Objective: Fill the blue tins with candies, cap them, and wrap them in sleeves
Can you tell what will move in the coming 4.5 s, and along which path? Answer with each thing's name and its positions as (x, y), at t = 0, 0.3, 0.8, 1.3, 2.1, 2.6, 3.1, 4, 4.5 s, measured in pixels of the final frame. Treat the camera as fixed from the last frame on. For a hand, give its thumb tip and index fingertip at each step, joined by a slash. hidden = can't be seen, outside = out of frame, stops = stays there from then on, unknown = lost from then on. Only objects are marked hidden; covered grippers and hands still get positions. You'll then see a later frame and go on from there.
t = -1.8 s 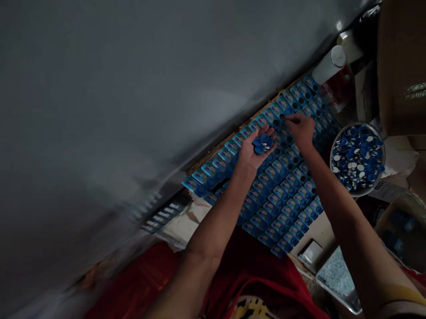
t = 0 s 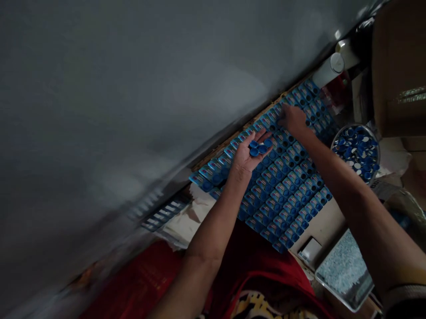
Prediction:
handful of blue caps: (260, 147) (261, 149) (248, 143) (250, 142) (245, 146) (245, 146) (269, 150) (265, 146) (264, 145)
left hand: (255, 130)/(263, 127) (259, 133)/(267, 129) (240, 127)/(248, 121) (243, 124)/(253, 122) (239, 133)/(247, 126) (242, 130)/(250, 125) (267, 135)/(274, 130) (264, 130)/(275, 125) (261, 128)/(273, 122)
right hand: (280, 121)/(280, 115) (272, 146)/(267, 145) (277, 121)/(272, 120) (269, 113)/(273, 113) (269, 133)/(266, 131) (267, 129)/(266, 124) (283, 140)/(279, 138) (285, 130)/(286, 129) (297, 134)/(296, 133)

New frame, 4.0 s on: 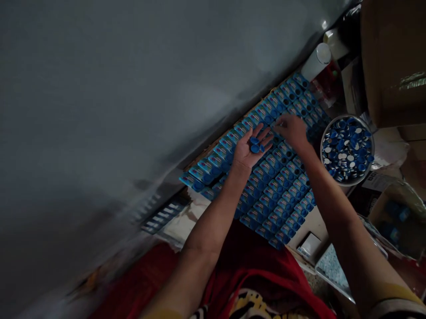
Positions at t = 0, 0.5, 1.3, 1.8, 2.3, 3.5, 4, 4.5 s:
handful of blue caps: (256, 145) (254, 144) (258, 154) (252, 154) (252, 152) (259, 167) (252, 155) (244, 160)
left hand: (253, 130)/(264, 124) (249, 128)/(261, 121) (254, 137)/(267, 133) (250, 139)/(258, 133) (250, 136)/(258, 130) (256, 146)/(269, 146) (243, 130)/(258, 127) (235, 140)/(249, 132)
right hand: (275, 128)/(275, 128) (287, 132)/(286, 131) (260, 148)/(263, 148) (291, 135)/(294, 136) (289, 134)/(287, 133) (277, 143)/(275, 141) (275, 135)/(278, 133) (272, 149)/(267, 146)

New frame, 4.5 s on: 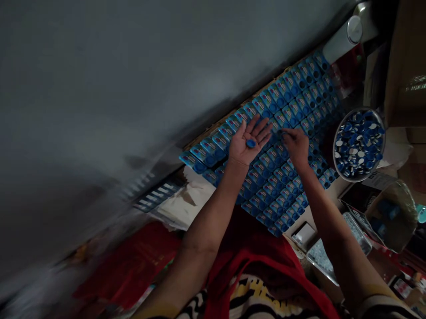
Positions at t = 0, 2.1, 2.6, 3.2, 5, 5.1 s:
steel bowl of blue caps: (359, 144) (342, 152) (303, 151) (238, 151) stops
left hand: (243, 120)/(259, 114) (310, 156)/(306, 145) unknown
right hand: (281, 135)/(276, 132) (377, 167)/(373, 169) (307, 150)/(305, 149) (313, 123)/(317, 123) (328, 170)/(325, 164) (329, 175)/(327, 170)

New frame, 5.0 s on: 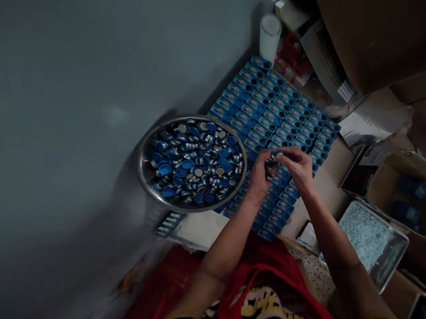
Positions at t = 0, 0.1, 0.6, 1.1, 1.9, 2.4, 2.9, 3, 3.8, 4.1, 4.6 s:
handful of blue caps: hidden (274, 163) (275, 158) (273, 169) (265, 165) (267, 174) (268, 166) (268, 165) (270, 171) (267, 170) (265, 170)
right hand: (274, 156)/(277, 151) (278, 161)/(278, 156) (277, 164)/(273, 162) (278, 158)/(274, 156) (271, 119)/(274, 118) (265, 166)/(257, 169) (269, 148)/(263, 149) (272, 138)/(267, 136) (269, 159)/(268, 164) (267, 144)/(264, 144) (265, 141)/(262, 135)

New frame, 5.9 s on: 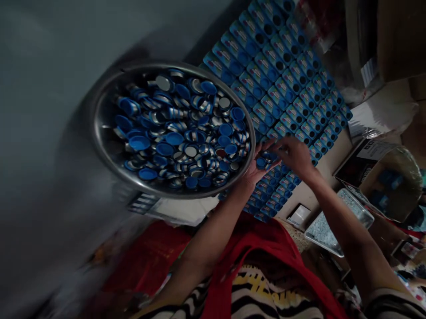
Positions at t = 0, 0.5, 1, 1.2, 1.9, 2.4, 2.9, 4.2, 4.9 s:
handful of blue caps: (265, 160) (282, 152) (288, 138) (290, 136) (289, 150) (286, 154) (281, 148) stops
left hand: (263, 144)/(274, 140) (282, 137)/(290, 135) (290, 119)/(293, 124) (289, 118)/(295, 120) (289, 123)/(294, 135) (289, 132)/(293, 140) (280, 130)/(286, 136) (283, 128)/(282, 136) (292, 134)/(287, 135)
right hand: (278, 146)/(274, 144) (311, 131)/(310, 126) (310, 114)/(306, 112) (306, 111)/(308, 110) (293, 139)/(295, 136) (306, 138)/(301, 133) (303, 120)/(300, 117) (283, 146)/(290, 150) (289, 137)/(292, 133)

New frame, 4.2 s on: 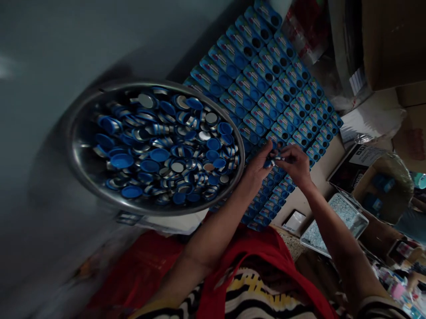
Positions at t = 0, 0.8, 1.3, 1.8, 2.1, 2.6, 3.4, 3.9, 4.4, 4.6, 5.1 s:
handful of blue caps: (272, 160) (273, 160) (267, 170) (265, 173) (266, 178) (264, 171) (260, 176) (256, 182) (266, 185) (278, 176) (285, 160)
left hand: (274, 138)/(273, 146) (282, 144)/(277, 145) (276, 156)/(273, 154) (273, 157)/(267, 161) (278, 161)/(270, 165) (260, 146)/(273, 152) (260, 159)/(267, 160) (257, 166)/(264, 164) (276, 169)/(275, 169) (288, 160)/(284, 161) (294, 148)/(291, 148)
right hand: (273, 157)/(281, 160) (279, 148)/(283, 143) (287, 137)/(287, 135) (283, 130)/(286, 131) (275, 164)/(271, 163) (280, 140)/(282, 137) (278, 153)/(276, 151) (277, 154)/(277, 154) (288, 169)/(284, 168) (313, 143)/(311, 140) (308, 133)/(307, 132)

